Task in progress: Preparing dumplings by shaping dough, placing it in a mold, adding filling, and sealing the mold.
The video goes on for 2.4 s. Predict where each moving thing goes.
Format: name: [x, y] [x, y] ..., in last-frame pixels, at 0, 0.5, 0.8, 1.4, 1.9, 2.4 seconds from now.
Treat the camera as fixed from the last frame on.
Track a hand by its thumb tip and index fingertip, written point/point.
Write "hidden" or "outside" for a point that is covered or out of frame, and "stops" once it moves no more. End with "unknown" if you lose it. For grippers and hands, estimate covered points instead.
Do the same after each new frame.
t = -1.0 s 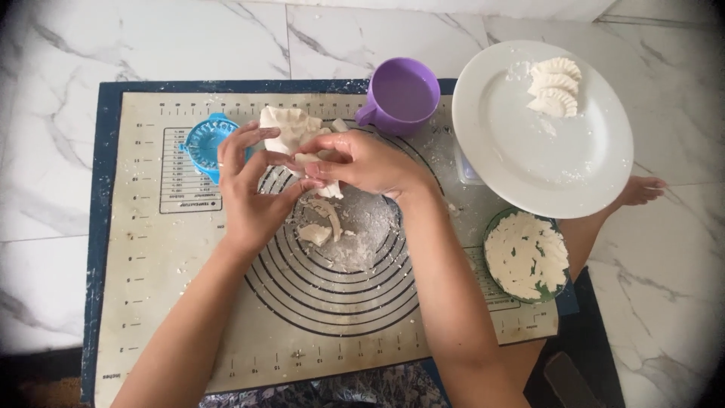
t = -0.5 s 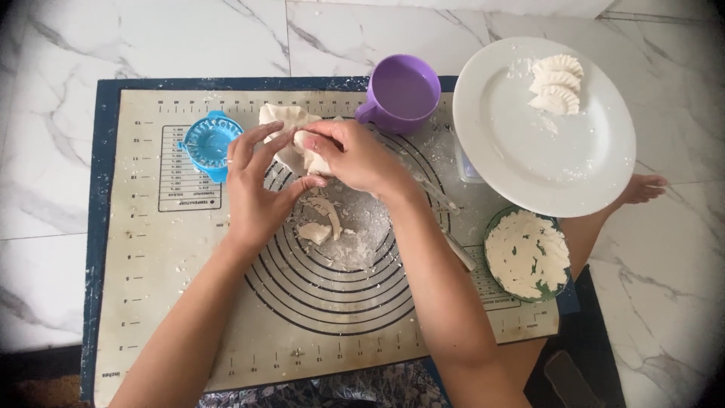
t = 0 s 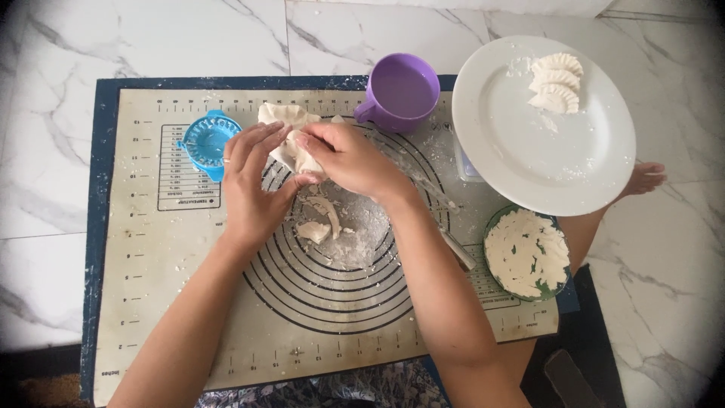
small piece of white dough: [301, 154] [294, 159] [286, 155] [290, 153] [299, 146] [285, 145]
left hand: [321, 178]/[288, 130] [299, 179]/[266, 141] [289, 170]/[262, 154] [295, 157]/[281, 166] [314, 176]/[284, 141] [303, 163]/[270, 141]
right hand: [302, 137]/[289, 141] [304, 146]/[276, 132] [283, 138]/[264, 134] [279, 128]/[270, 140] [318, 115]/[294, 115] [285, 130]/[288, 149]

